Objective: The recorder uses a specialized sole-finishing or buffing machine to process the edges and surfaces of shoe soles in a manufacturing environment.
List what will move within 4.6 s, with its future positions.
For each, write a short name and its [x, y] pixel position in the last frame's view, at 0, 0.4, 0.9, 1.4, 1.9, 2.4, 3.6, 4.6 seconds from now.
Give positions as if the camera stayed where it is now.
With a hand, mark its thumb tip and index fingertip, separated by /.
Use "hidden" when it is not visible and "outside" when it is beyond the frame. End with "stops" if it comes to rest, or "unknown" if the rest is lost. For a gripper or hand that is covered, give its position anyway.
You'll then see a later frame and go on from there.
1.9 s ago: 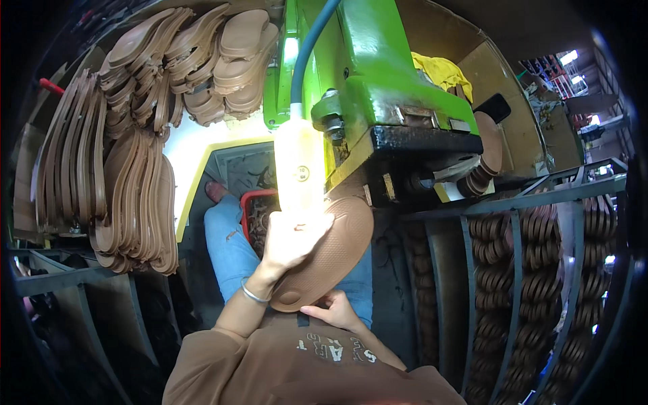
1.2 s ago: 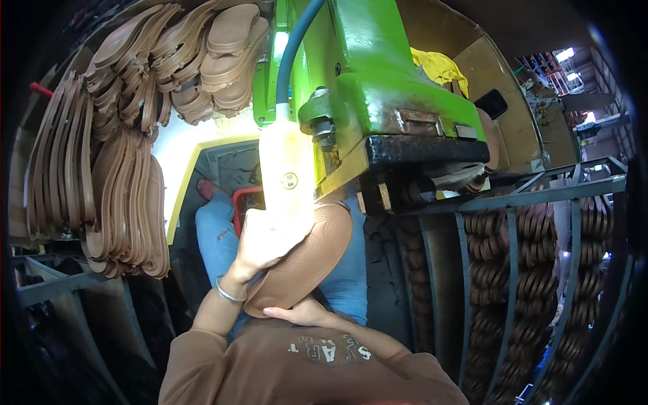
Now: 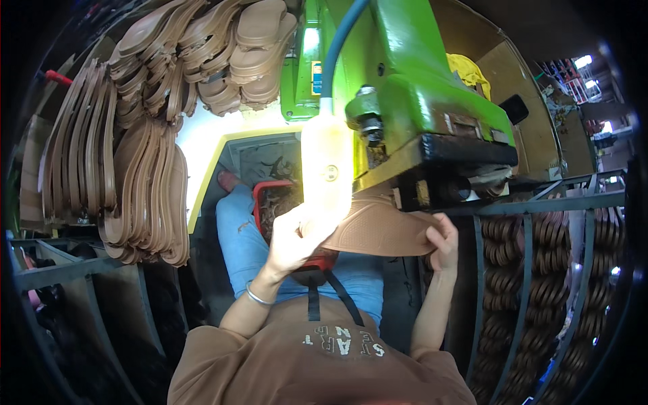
brown shoe sole: [373, 227] [378, 239] [379, 240] [375, 228] [310, 232] [332, 241] [399, 88] hidden
brown shoe sole: [260, 23] [260, 23] [260, 23] [260, 23] [260, 23] [260, 23] [192, 164] [361, 254]
left hand: [337, 221]/[335, 207] [371, 209]/[362, 201] [371, 208]/[358, 199] [325, 222]/[318, 212] [246, 238]/[243, 230] [332, 283]/[331, 270] [159, 232]/[144, 223] [351, 223]/[349, 215]
right hand: [427, 229]/[429, 219] [369, 279]/[367, 264] [375, 282]/[376, 267] [438, 222]/[439, 215] [377, 201]/[382, 185] [332, 209]/[347, 192] [344, 201]/[330, 193] [364, 298]/[364, 279]

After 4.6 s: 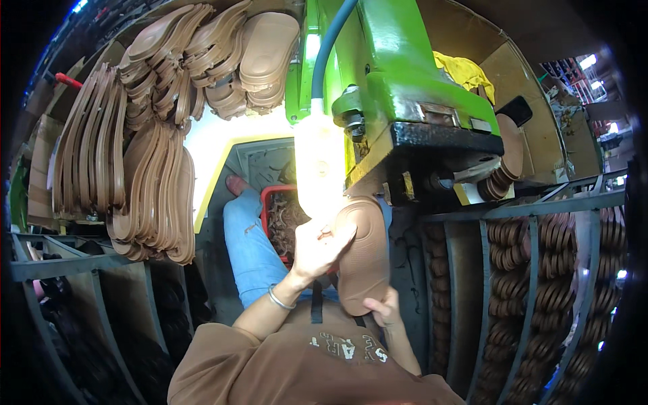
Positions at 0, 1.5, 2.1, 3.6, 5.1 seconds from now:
brown shoe sole: [362, 255] [341, 252] [393, 233] [375, 245] [439, 107]
left hand: [351, 224]/[349, 217] [338, 217]/[338, 207] [343, 222]/[342, 209] [346, 222]/[343, 209] [394, 144]/[395, 122]
right hand: [366, 301]/[367, 282] [343, 242]/[346, 229] [450, 230]/[459, 220] [408, 270]/[413, 261] [436, 131]/[448, 127]

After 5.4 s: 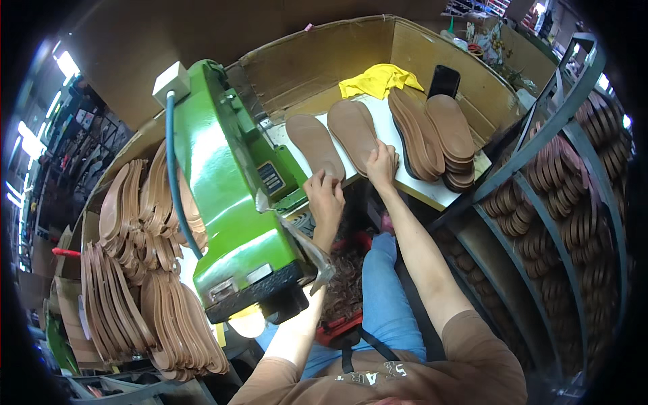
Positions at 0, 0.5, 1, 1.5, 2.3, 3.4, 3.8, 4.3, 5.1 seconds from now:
brown shoe sole: [189, 206] [189, 206] [194, 188] [297, 339] [360, 307] [282, 335] [294, 314] [283, 339] [282, 337]
left hand: [338, 185]/[335, 180] [265, 236]/[253, 230] [202, 218]/[184, 214] [266, 336]/[253, 306] [331, 302]/[326, 290] [268, 359]/[264, 346] [260, 322]/[255, 306] [283, 367]/[277, 357] [293, 331]/[275, 328]
right hand: [372, 152]/[378, 140] [354, 160]/[371, 141] [355, 160]/[375, 140] [353, 313]/[336, 291] [418, 310]/[419, 292] [323, 291]/[320, 270] [365, 263]/[368, 246] [310, 297]/[311, 276] [327, 284]/[337, 272]

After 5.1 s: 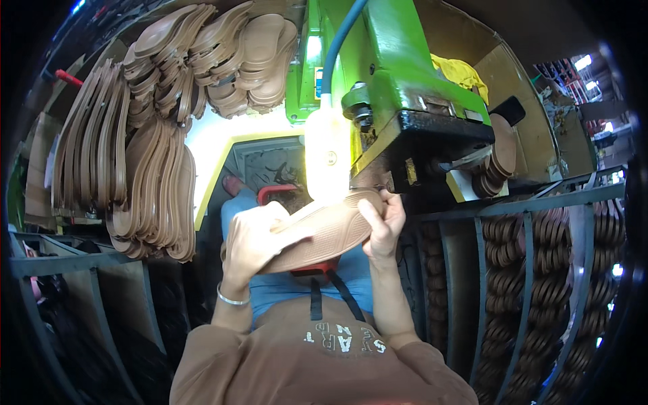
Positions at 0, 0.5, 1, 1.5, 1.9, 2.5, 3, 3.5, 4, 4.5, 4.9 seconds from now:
brown shoe sole: [312, 233] [350, 242] [381, 235] [379, 237] [381, 237] [321, 224] [336, 227] [386, 219] [314, 223] [327, 240] [333, 239]
left hand: [311, 235]/[290, 224] [350, 210]/[348, 201] [341, 222]/[336, 197] [370, 204]/[353, 215] [341, 214]/[338, 203] [251, 233]/[254, 231] [297, 255]/[294, 242] [345, 214]/[341, 200] [245, 226]/[244, 226] [313, 281]/[312, 267] [315, 234]/[313, 215]
right hand: [362, 203]/[375, 196] [346, 258]/[356, 233] [426, 266]/[425, 258] [373, 288]/[372, 273] [422, 271]/[422, 260] [384, 201]/[389, 181] [368, 205]/[381, 185] [457, 216]/[453, 217] [380, 199]/[383, 193] [340, 202]/[347, 193] [355, 282]/[353, 269]

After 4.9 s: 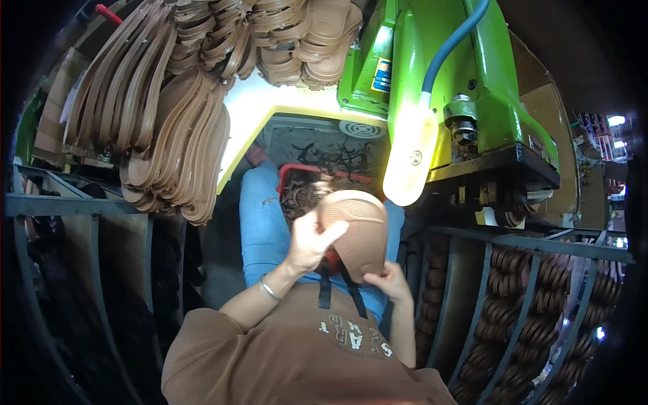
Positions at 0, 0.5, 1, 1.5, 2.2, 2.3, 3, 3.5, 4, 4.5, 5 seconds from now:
brown shoe sole: [357, 233] [373, 245] [381, 232] [404, 228] [456, 221] [450, 177] [441, 94] hidden hidden hidden hidden
brown shoe sole: [329, 17] [329, 17] [329, 17] [329, 17] [329, 17] [329, 17] [247, 144] [375, 249] [401, 243] [377, 219] [343, 229]
left hand: [343, 225]/[345, 204] [391, 212]/[386, 206] [350, 207]/[349, 190] [355, 202]/[352, 186] [304, 65]/[301, 57] [330, 48]/[321, 26] [236, 177]/[237, 164] [388, 227]/[385, 217] [381, 214]/[379, 195] [330, 208]/[328, 189] [284, 259]/[287, 243]
right hand: [365, 279]/[365, 266] [334, 293]/[335, 271] [412, 268]/[415, 256] [455, 244]/[456, 233] [470, 255]/[467, 244] [458, 231]/[454, 221] [387, 177]/[374, 168] [355, 285]/[360, 262] [416, 281]/[427, 261] [442, 219]/[454, 201] [388, 209]/[403, 186]

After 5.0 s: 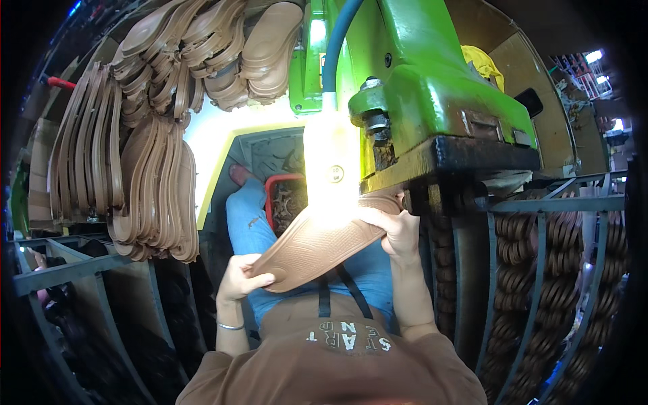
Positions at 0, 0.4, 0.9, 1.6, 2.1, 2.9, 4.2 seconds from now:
brown shoe sole: [322, 241] [345, 245] [351, 236] [354, 248] [406, 228] [306, 234] [317, 224]
left hand: [273, 280]/[274, 263] [356, 215]/[356, 204] [359, 209]/[353, 197] [353, 215]/[349, 208] [362, 223]/[359, 202] [245, 244]/[234, 239] [250, 212]/[247, 207]
right hand: [362, 213]/[374, 185] [388, 210]/[395, 197] [395, 210]/[404, 201] [341, 297]/[340, 280] [465, 232]/[465, 222] [360, 210]/[367, 181] [403, 201]/[405, 196]

